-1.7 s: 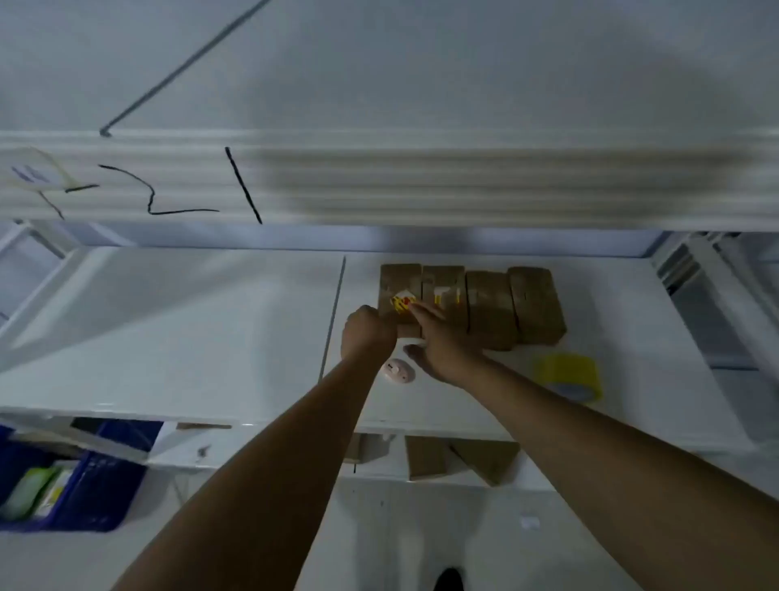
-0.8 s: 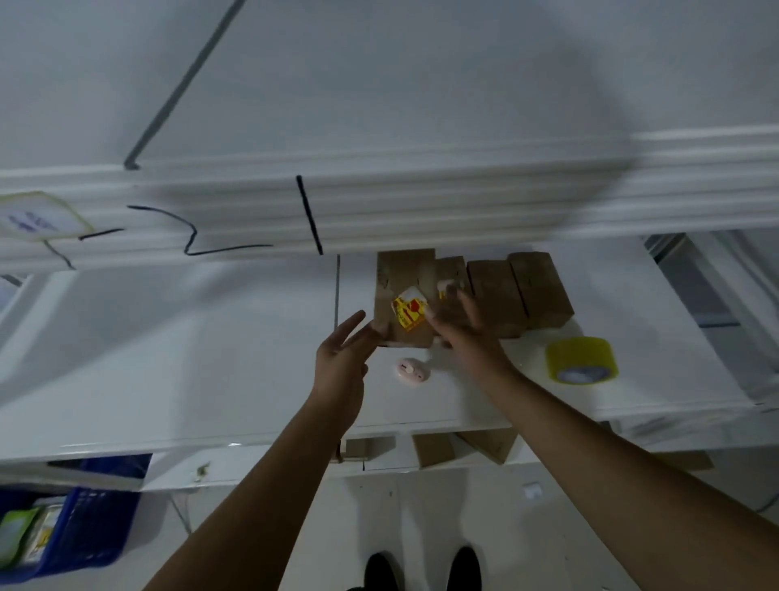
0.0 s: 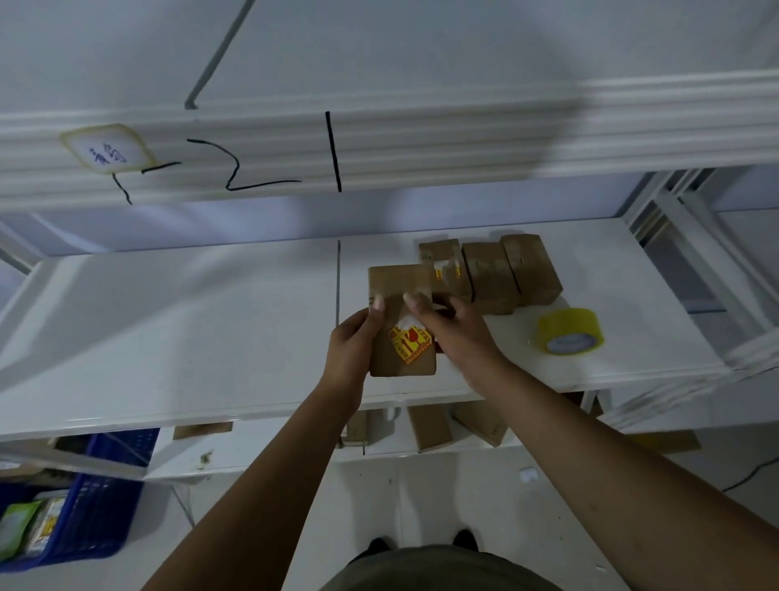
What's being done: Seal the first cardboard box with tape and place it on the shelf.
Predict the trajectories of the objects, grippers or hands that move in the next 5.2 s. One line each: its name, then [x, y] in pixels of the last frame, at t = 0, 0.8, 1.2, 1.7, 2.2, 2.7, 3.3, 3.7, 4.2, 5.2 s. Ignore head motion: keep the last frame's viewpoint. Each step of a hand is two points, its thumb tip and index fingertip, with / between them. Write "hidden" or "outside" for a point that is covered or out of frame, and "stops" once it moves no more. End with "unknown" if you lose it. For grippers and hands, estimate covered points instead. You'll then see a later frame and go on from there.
cardboard box with yellow and red sticker: [402, 319] [458, 348] [469, 346] [462, 345] [462, 345] [462, 345] [462, 345] [462, 345] [461, 350] [472, 333]
yellow tape roll: [568, 331] [568, 331] [568, 331] [568, 330] [567, 330] [573, 319] [588, 293] [526, 348] [516, 358] [538, 331]
left hand: [383, 305]/[396, 312] [443, 344]/[428, 339] [457, 342]/[440, 338] [474, 328]/[483, 315] [528, 334]/[529, 325] [519, 331]/[524, 334] [467, 317]/[474, 317] [414, 323]/[419, 312] [425, 333]/[429, 330] [444, 322]/[451, 323]
right hand: [408, 294]/[412, 298] [463, 324]/[465, 346] [472, 326]/[474, 346] [540, 293]/[533, 296] [553, 324]/[569, 328] [557, 324]/[568, 316] [565, 280]/[603, 292] [492, 327]/[531, 340] [479, 337]/[505, 340] [532, 315]/[538, 330]

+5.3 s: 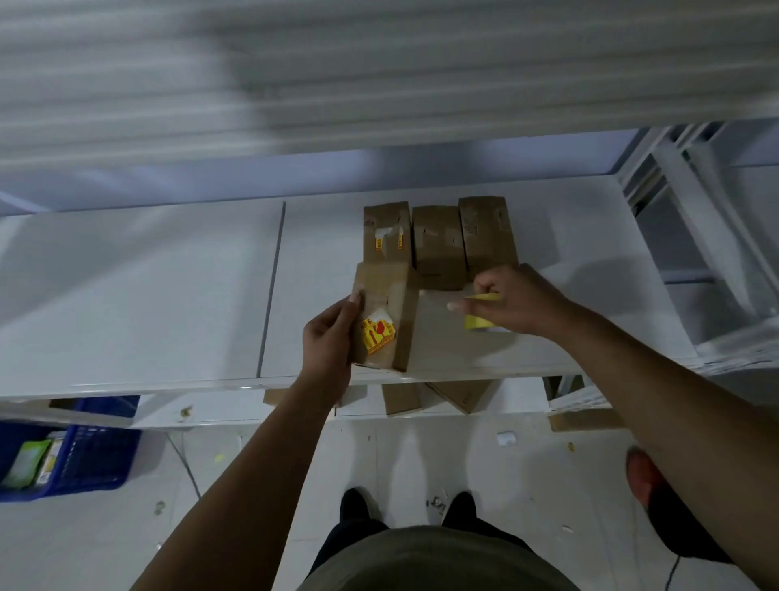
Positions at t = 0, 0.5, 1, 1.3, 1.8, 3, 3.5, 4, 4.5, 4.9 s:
cardboard box with yellow and red sticker: [383, 316] [382, 330] [383, 339] [385, 357] [383, 356] [374, 327] [347, 324] [337, 309] [332, 309] [328, 311]
yellow tape roll: [486, 312] [488, 306] [461, 307] [475, 310] stops
small pink box cutter: [341, 322] [341, 322] [341, 322] [341, 322] [323, 290] [435, 348] [424, 320] hidden hidden hidden
left hand: [359, 304]/[370, 302] [361, 317]/[353, 307] [367, 320]/[361, 321] [369, 335]/[362, 325] [366, 333]/[361, 327] [356, 318]/[349, 310] [329, 314]/[327, 300] [302, 289]/[325, 285] [281, 279]/[324, 287] [302, 291]/[329, 292]
right hand: [451, 303]/[485, 310] [471, 323]/[497, 317] [427, 302]/[448, 297] [332, 307]/[335, 300] [318, 287]/[324, 279] [426, 351]/[441, 363] [420, 324]/[436, 312] [368, 278]/[349, 292] [366, 275]/[344, 288] [325, 286]/[338, 288]

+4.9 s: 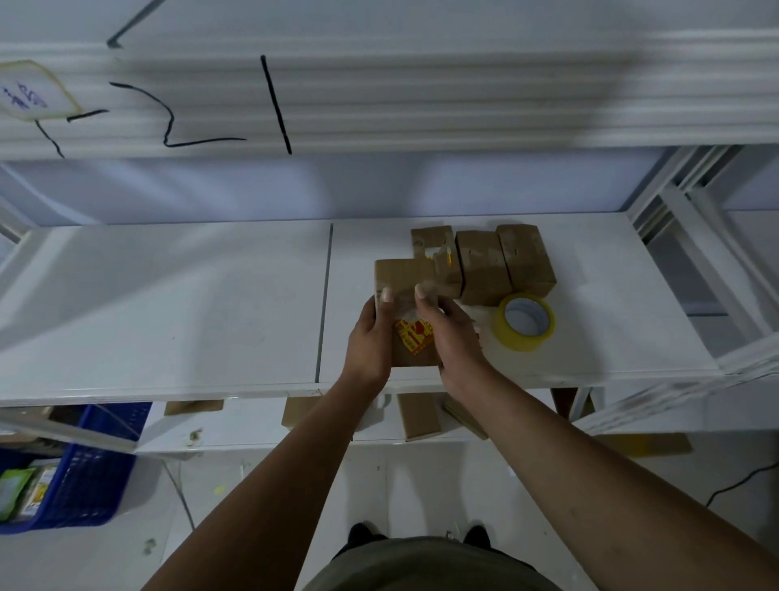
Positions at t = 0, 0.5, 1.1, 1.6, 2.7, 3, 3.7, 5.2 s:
cardboard box with yellow and red sticker: [409, 312] [414, 328] [399, 333] stops
yellow tape roll: [523, 320] [523, 320] [523, 320] [515, 321] [523, 319] [536, 306] [451, 325] [447, 331]
left hand: [390, 292]/[403, 297] [398, 312]/[401, 308] [378, 325]/[371, 333] [480, 311]/[464, 290] [491, 320]/[497, 307] [497, 291]/[501, 299] [384, 307]/[377, 289] [394, 300]/[383, 311]
right hand: [412, 288]/[411, 294] [421, 309]/[425, 311] [410, 324]/[415, 304] [518, 307]/[514, 294] [533, 349]/[530, 336] [543, 339]/[545, 325] [457, 344]/[458, 328] [414, 313]/[443, 328]

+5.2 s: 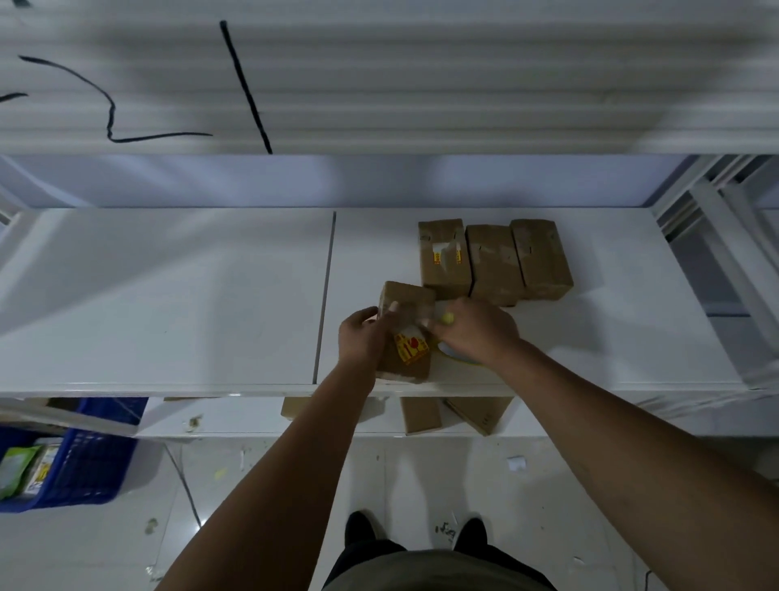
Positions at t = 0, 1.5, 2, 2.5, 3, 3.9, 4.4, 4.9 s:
cardboard box with yellow and red sticker: [405, 330] [371, 323] [389, 326] [351, 322] [389, 323] [381, 322] [357, 327] [354, 319]
yellow tape roll: [454, 335] [461, 406] [500, 405] [535, 466] [525, 419] [521, 387] [479, 413] [436, 339]
left hand: [399, 301]/[386, 311] [351, 299]/[383, 299] [356, 285]/[381, 295] [319, 293]/[360, 298] [374, 277]/[404, 307] [354, 295]/[388, 299] [340, 307]/[372, 308] [334, 298]/[352, 306]
right hand: [419, 316]/[450, 333] [420, 300]/[464, 322] [410, 317]/[461, 324] [433, 311]/[469, 330] [421, 321]/[462, 335] [425, 307]/[480, 311] [438, 319]/[470, 335] [427, 341]/[440, 335]

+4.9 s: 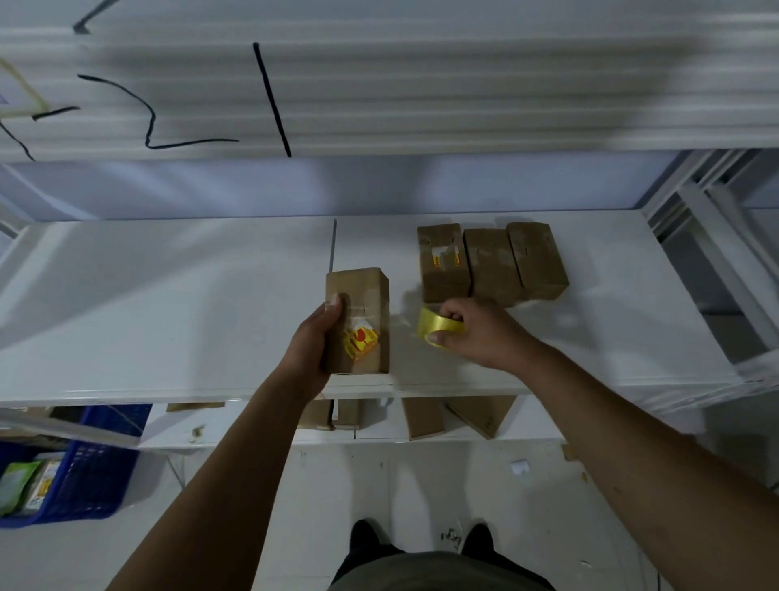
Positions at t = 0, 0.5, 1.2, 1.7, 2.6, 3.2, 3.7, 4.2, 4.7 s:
cardboard box with yellow and red sticker: [358, 320] [365, 323] [361, 326] [361, 326] [358, 323] [349, 327] [342, 332] [351, 326] [351, 328]
yellow tape roll: [442, 325] [426, 314] [423, 316] [423, 316] [423, 316] [414, 316] [439, 319] [444, 321] [450, 320]
small pink box cutter: [493, 343] [493, 343] [497, 319] [404, 316] [493, 335] [496, 334] stops
left hand: [339, 300]/[356, 307] [350, 305]/[360, 309] [342, 310]/[359, 324] [341, 311]/[355, 321] [331, 310]/[350, 327] [323, 312]/[342, 328] [316, 312]/[330, 317] [322, 315]/[329, 315] [326, 313]/[330, 314]
right hand: [430, 339]/[442, 334] [417, 357]/[426, 341] [489, 324]/[501, 323] [403, 318]/[408, 318] [494, 338]/[500, 336] [405, 343]/[403, 310] [420, 338]/[424, 310] [440, 322]/[444, 298] [495, 346]/[502, 332]

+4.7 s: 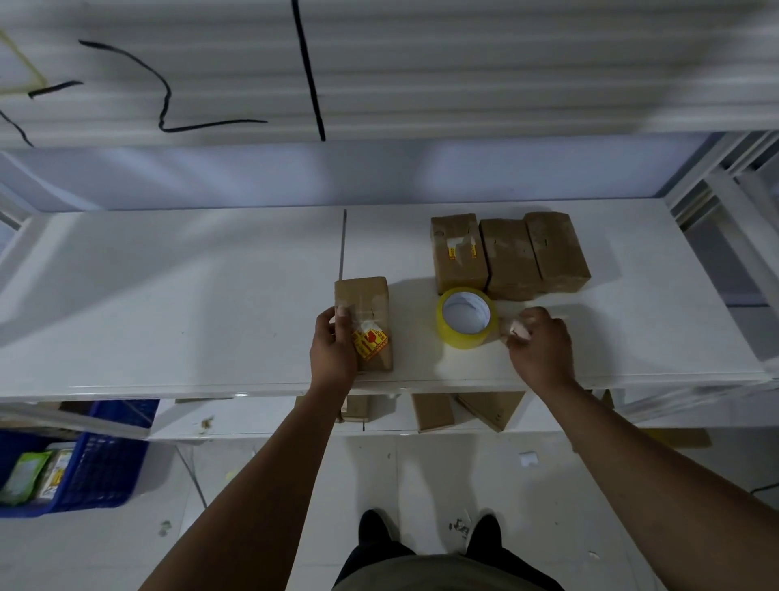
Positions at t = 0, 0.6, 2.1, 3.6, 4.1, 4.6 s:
cardboard box with yellow and red sticker: [364, 323] [364, 323] [376, 319] [200, 378] [59, 359] outside
small pink box cutter: [519, 329] [412, 313] [508, 336] [508, 336] [508, 336] hidden
left hand: [339, 308]/[343, 309] [337, 310]/[344, 310] [327, 309]/[345, 296] [139, 378]/[152, 355] outside/[18, 333] outside/[25, 308]
right hand: [513, 341]/[519, 327] [411, 312]/[413, 316] [411, 286]/[398, 298] [191, 354]/[227, 347] [40, 338]/[92, 335] outside/[29, 303]

